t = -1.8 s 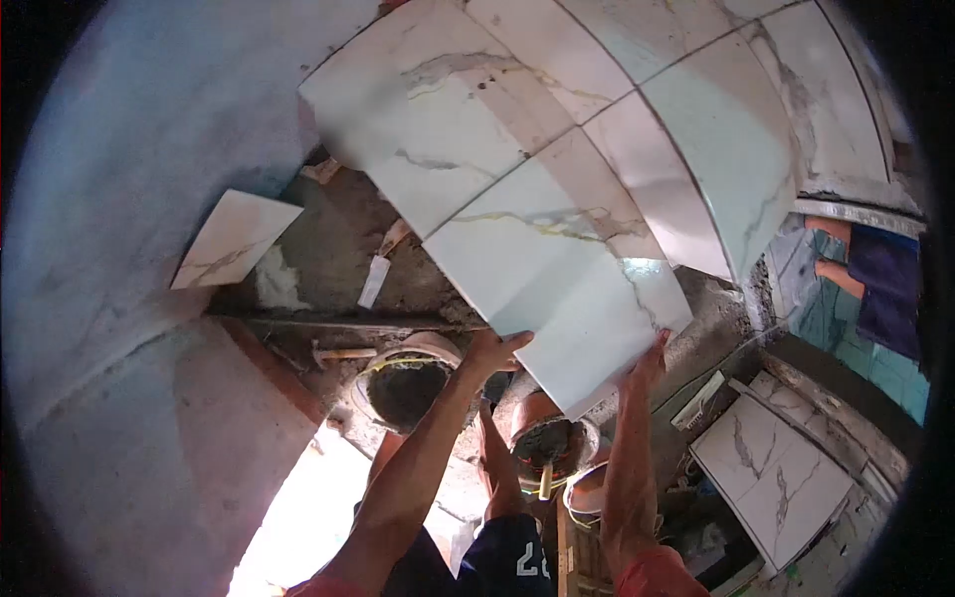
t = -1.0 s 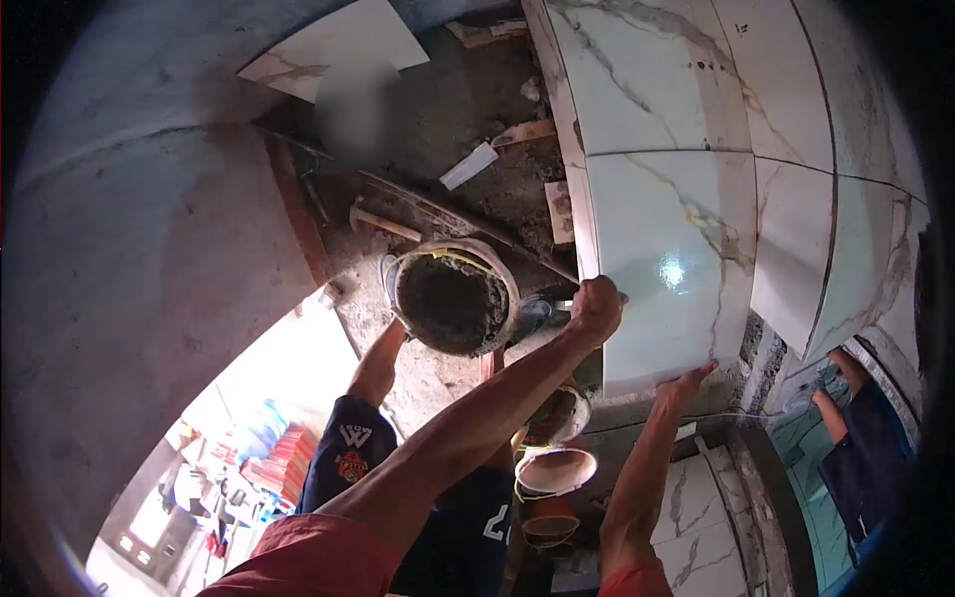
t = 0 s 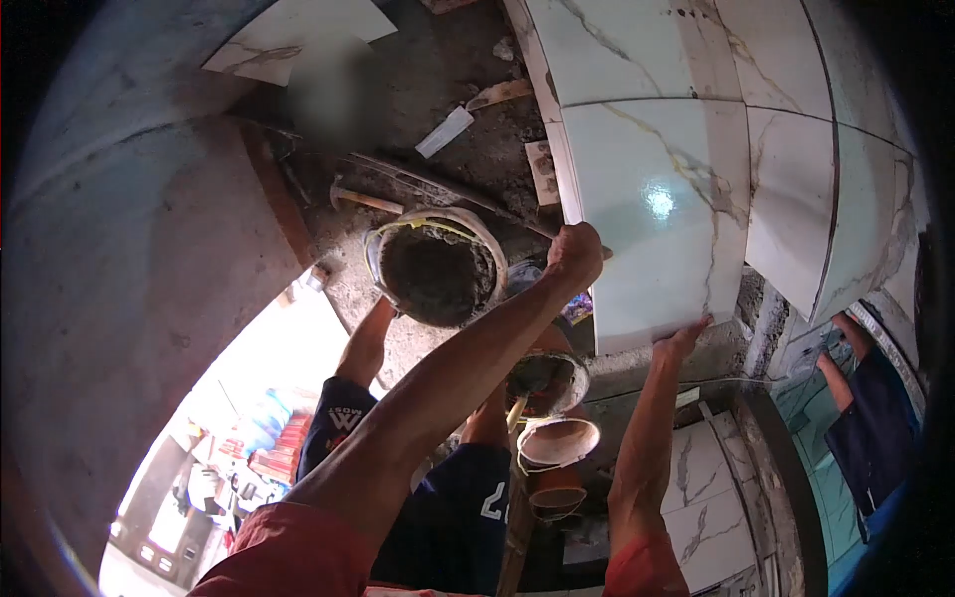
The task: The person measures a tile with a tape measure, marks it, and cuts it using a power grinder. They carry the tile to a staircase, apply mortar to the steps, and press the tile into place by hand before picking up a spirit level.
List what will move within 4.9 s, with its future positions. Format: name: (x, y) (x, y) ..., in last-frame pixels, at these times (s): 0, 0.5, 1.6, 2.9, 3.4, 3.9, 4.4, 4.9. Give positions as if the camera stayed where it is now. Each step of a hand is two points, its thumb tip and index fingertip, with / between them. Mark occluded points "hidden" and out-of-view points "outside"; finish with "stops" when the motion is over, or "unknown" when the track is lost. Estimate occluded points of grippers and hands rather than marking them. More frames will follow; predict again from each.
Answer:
left hand: (614, 256)/(587, 253) (574, 166)/(566, 168) (581, 165)/(561, 162) (580, 165)/(562, 163) (579, 170)/(561, 166) stops

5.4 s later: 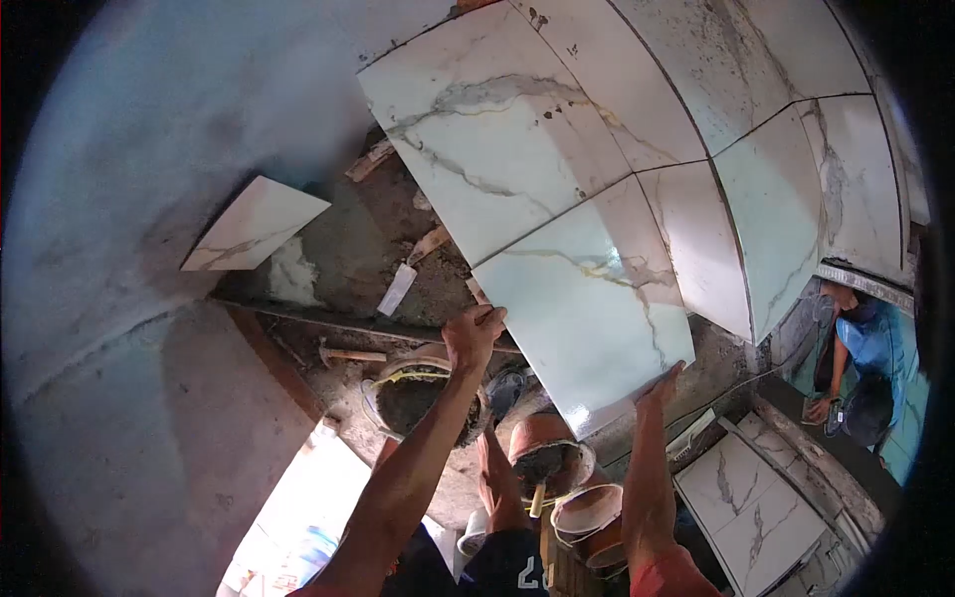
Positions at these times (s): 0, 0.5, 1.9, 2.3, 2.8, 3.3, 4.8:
large white marble-pattern tile: (586, 301) (587, 303) (584, 299) (588, 299) (584, 313) (593, 316) (635, 306)
tapered wood scrap: (430, 242) (430, 242) (430, 242) (430, 242) (430, 242) (430, 242) (402, 272)
left hand: (502, 309)/(495, 309) (502, 311)/(497, 308) (504, 311)/(495, 308) (498, 309)/(484, 306) (497, 308)/(489, 308) (507, 326)/(499, 313) (403, 292)/(385, 279)
right hand: (685, 362)/(665, 356) (686, 363)/(666, 353) (681, 361)/(665, 356) (674, 359)/(659, 365) (672, 358)/(656, 360) (688, 365)/(671, 364) (701, 367)/(689, 368)

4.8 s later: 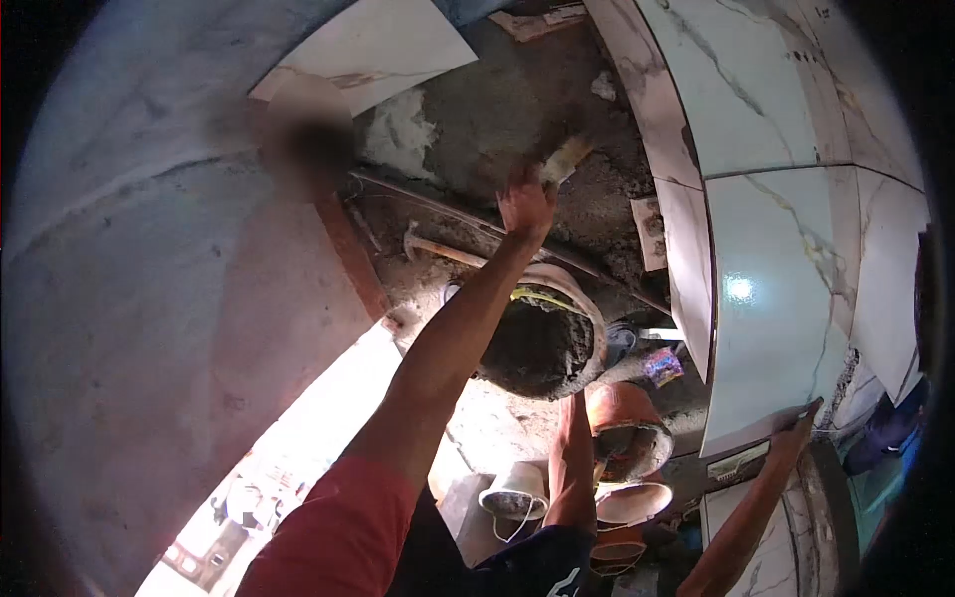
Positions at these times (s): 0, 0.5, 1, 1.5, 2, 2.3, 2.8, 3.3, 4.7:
large white marble-pattern tile: (776, 306) (781, 304) (754, 288) (768, 300) (734, 401) (592, 443) (384, 134) (335, 72) (336, 34)
tapered wood scrap: (561, 161) (581, 167) (581, 167) (581, 167) (581, 167) (581, 167) (581, 167) (581, 167) (584, 180)
left hand: (554, 187)/(535, 163) (421, 252)/(413, 240) (463, 341)/(466, 329) (711, 285)/(696, 285) (602, 424)/(611, 390) (393, 368)/(429, 353) (316, 127)/(340, 130) (283, 102)/(315, 94) (461, 123)/(461, 113)
right hand: (815, 402)/(801, 397) (817, 395)/(800, 396) (820, 394)/(802, 388) (825, 405)/(802, 391) (766, 533)/(795, 522) (743, 589)/(759, 542) (343, 71)/(409, 65) outside (544, 191)/(579, 194)

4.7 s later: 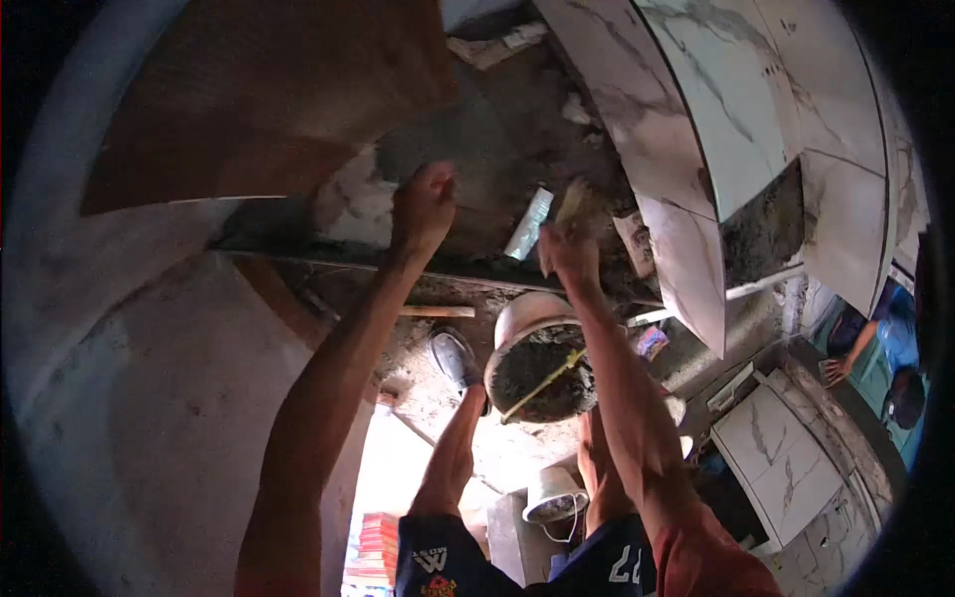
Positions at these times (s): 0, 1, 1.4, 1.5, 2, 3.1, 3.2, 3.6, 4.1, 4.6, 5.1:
tapered wood scrap: (571, 212) (657, 419) (786, 284) (799, 264) (783, 253) stops
flat rectangular wood scrap: (495, 48) (495, 48) (495, 48) (495, 48) (495, 48) (495, 48) (495, 48) (506, 38) (521, 71) (524, 45) (673, 260)
left hand: (449, 184)/(441, 169) (605, 223)/(595, 209) (540, 302)/(528, 275) (519, 354)/(505, 324) (420, 455)/(404, 449) (527, 222)/(517, 207) (524, 187)/(513, 170) (482, 51)/(468, 36) (505, 96)/(491, 77) (513, 55)/(497, 41) (659, 302)/(628, 278)
right hand: (539, 234)/(566, 225) (659, 430)/(656, 420) (778, 291)/(771, 296) (789, 263)/(793, 268) (756, 373)/(768, 356) (618, 453)/(623, 448) (621, 452)/(626, 447) (645, 444)/(648, 441) (643, 443)/(645, 438) (639, 446)/(643, 440) (633, 452)/(635, 446)

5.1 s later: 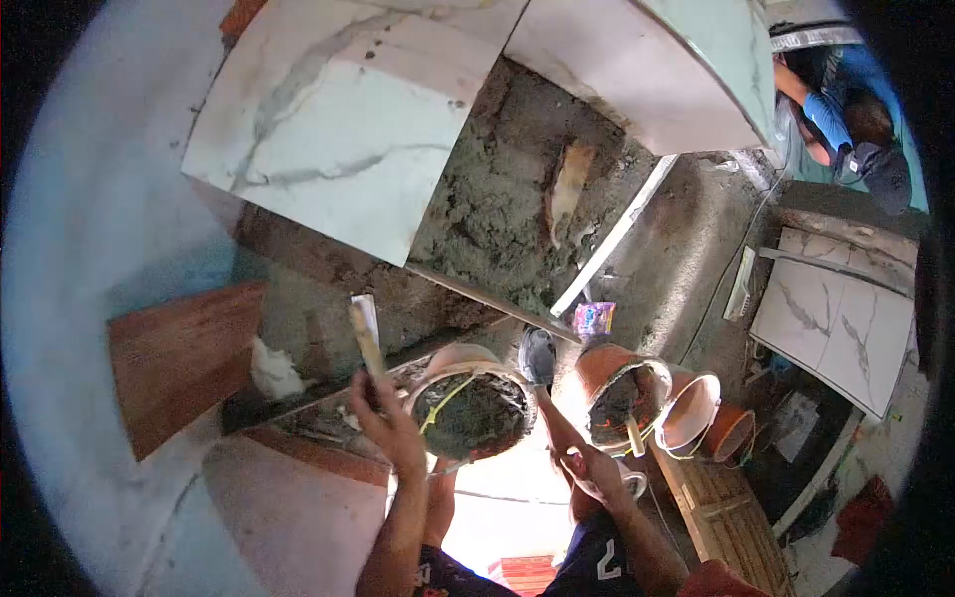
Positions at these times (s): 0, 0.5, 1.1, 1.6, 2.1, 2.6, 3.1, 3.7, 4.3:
flat rectangular wood scrap: (367, 343) (590, 155) (620, 158) (613, 158) (609, 151) (610, 140) (600, 137) (623, 170) (654, 160)
left hand: (377, 380)/(363, 368) (584, 206)/(563, 163) (611, 209)/(600, 167) (617, 204)/(597, 168) (614, 194)/(588, 157) (621, 182)/(593, 141) (601, 180)/(583, 128) (612, 199)/(609, 158) (618, 170)/(642, 147)
right hand: (563, 460)/(575, 449) (585, 454)/(592, 449) (596, 446)/(599, 443) (599, 443)/(603, 440) (599, 445)/(602, 441) (602, 445)/(605, 445) stops

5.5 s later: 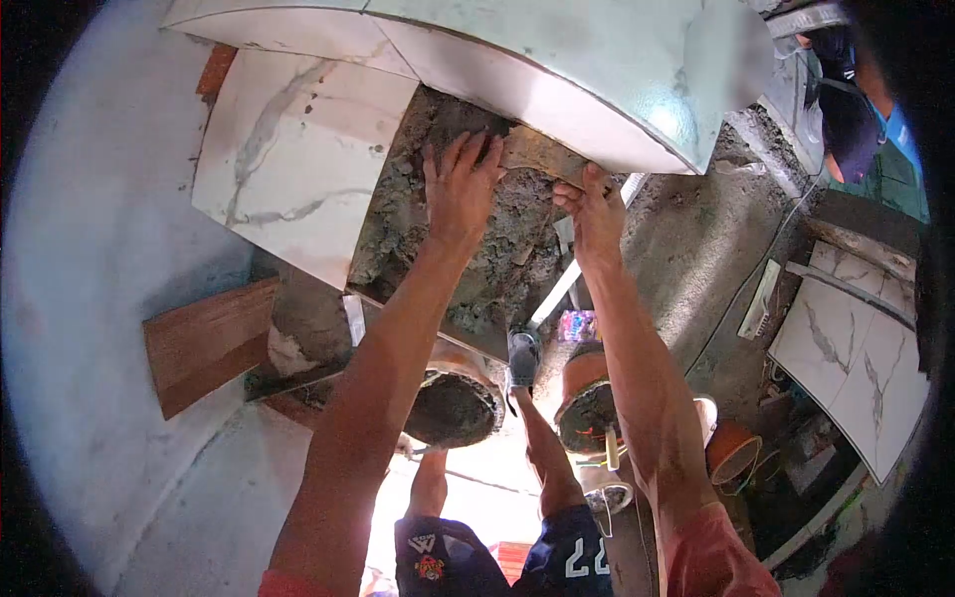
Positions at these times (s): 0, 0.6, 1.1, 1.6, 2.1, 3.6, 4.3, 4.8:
large white marble-pattern tile: (209, 343) (209, 343) (209, 343) (210, 335) (279, 360) (502, 262) (499, 252) (494, 253)
tapered wood scrap: (445, 161) (447, 187) (340, 360) (295, 337) stops
left hand: (500, 173)/(493, 141) (460, 224)/(425, 179) (333, 390)/(313, 372) (218, 418)/(229, 406) (206, 445)/(225, 431) (371, 383)/(375, 358) (364, 355)/(373, 328) (360, 349)/(372, 325)
right hand: (593, 167)/(584, 165) (618, 238)/(619, 228) (435, 399)/(440, 408) (146, 325)/(162, 315) (201, 360)/(220, 350) (593, 304)/(582, 317) (587, 294)/(572, 300) (581, 293)/(561, 297)

